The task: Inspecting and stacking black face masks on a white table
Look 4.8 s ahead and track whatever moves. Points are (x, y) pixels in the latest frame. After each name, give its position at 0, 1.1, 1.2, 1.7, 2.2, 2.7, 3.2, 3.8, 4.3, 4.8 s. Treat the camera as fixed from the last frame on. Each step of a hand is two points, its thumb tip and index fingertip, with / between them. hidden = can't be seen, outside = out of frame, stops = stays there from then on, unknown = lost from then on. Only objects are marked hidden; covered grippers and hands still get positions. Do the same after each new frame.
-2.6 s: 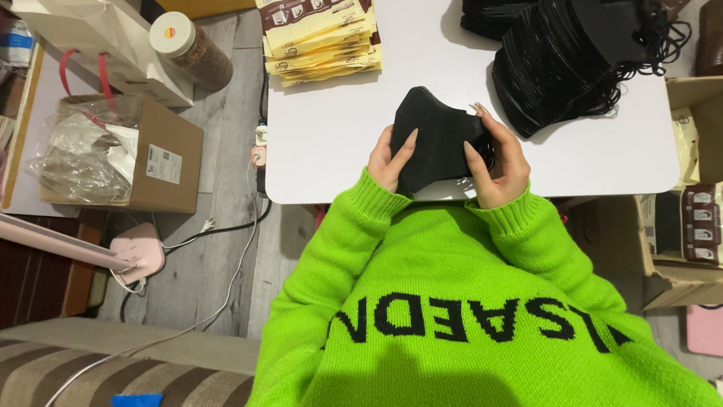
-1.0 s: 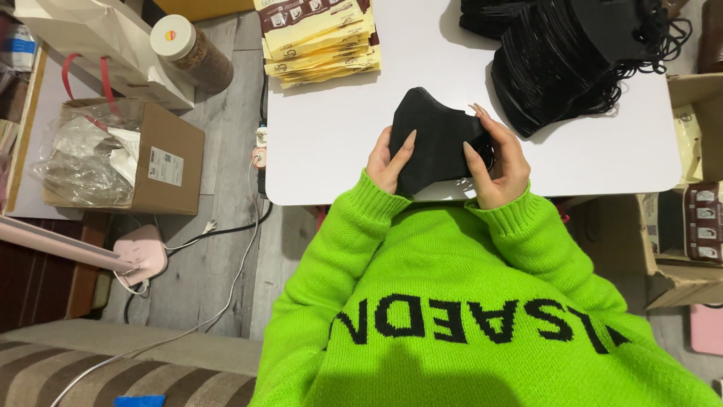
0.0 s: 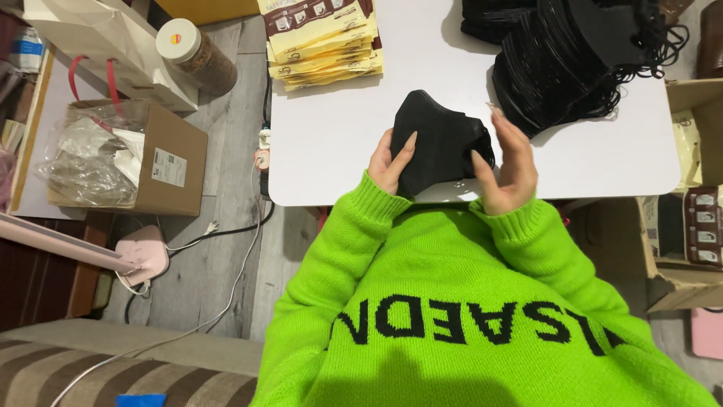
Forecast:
black face mask: (604, 33) (606, 25) (609, 20) (622, 19) (495, 104) (434, 126) (453, 123) (436, 135) stops
left hand: (416, 147)/(412, 124) (410, 143)/(412, 128) (409, 142)/(412, 128) (409, 140)/(411, 127) (398, 139)/(401, 120) (398, 142)/(395, 116) (398, 141)/(393, 116) (397, 143)/(397, 118) (401, 144)/(403, 121) (408, 145)/(405, 119)
right hand: (471, 153)/(497, 121) (602, 52)/(616, 30) (616, 46)/(622, 27) (648, 46)/(659, 32) (486, 159)/(475, 156) (443, 182)/(439, 162) (449, 168)/(440, 164) (430, 180)/(412, 174) (422, 192)/(413, 174) (417, 196)/(412, 174)

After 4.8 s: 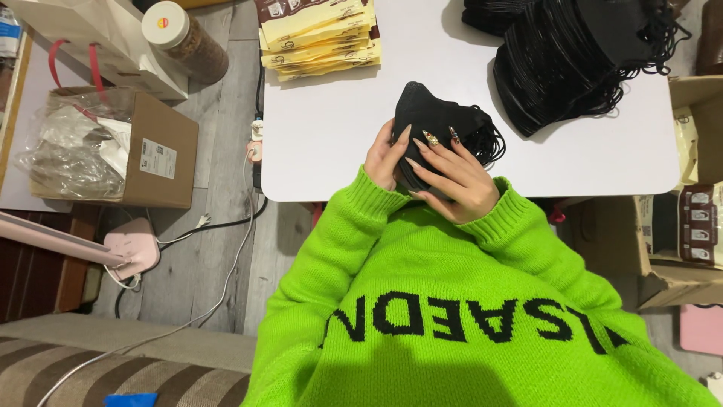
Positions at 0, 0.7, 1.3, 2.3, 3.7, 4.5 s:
right hand: (416, 193)/(412, 171) (417, 190)/(412, 169) (417, 190)/(411, 170) (419, 191)/(412, 170) (609, 52)/(631, 26) (624, 41)/(645, 19)

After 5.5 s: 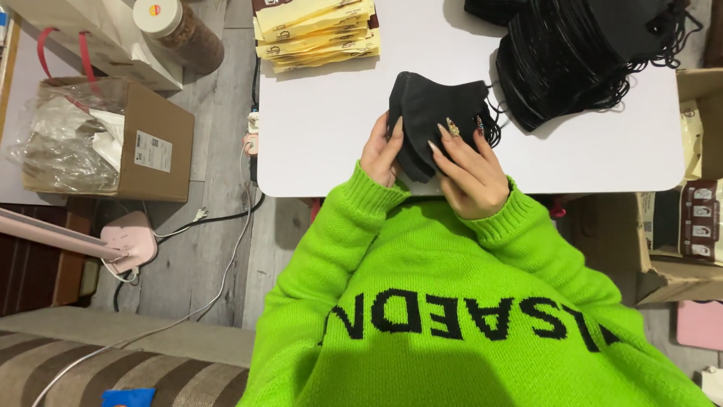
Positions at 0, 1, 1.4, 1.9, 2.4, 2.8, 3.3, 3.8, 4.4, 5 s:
small stack of black face masks: (425, 131) (435, 128) (436, 128) (436, 129) (434, 132) (434, 131) (435, 128) (434, 126) (440, 134) (462, 152)
black face mask: (627, 23) (627, 23) (627, 23) (627, 23) (625, 11) (633, 13) (529, 84) (434, 119) (444, 139) hidden
left hand: (398, 129)/(396, 101) (413, 135)/(400, 101) (411, 135)/(401, 103) (410, 133)/(406, 108) (410, 134)/(405, 109) (409, 134)/(405, 109) (409, 133)/(404, 105) (406, 135)/(401, 102) (416, 154)/(404, 119) (444, 173)/(442, 141)
right hand: (437, 168)/(430, 156) (419, 186)/(414, 165) (422, 188)/(416, 168) (610, 27)/outside (614, 30)/outside (633, 27)/outside (517, 138)/(520, 117) (416, 176)/(410, 157) (515, 147)/(566, 114) (460, 168)/(481, 120)

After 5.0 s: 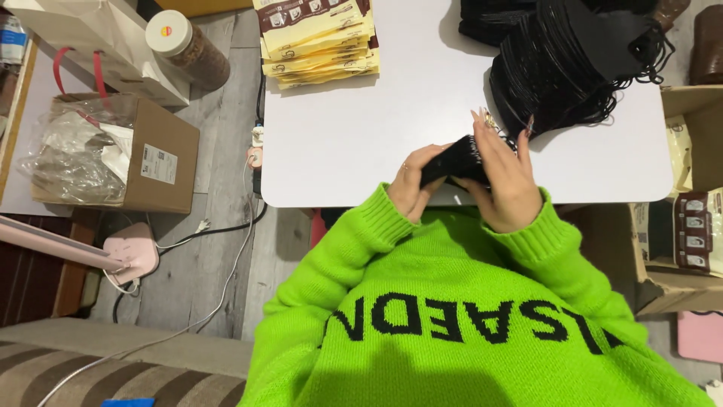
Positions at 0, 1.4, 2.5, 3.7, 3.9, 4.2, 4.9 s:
small stack of black face masks: (459, 161) (459, 162) (442, 157) stops
left hand: (442, 180)/(439, 149) (454, 172)/(446, 141) (432, 162)/(424, 133) stops
right hand: (458, 176)/(476, 130) (451, 175)/(482, 127) (454, 153)/(467, 127) stops

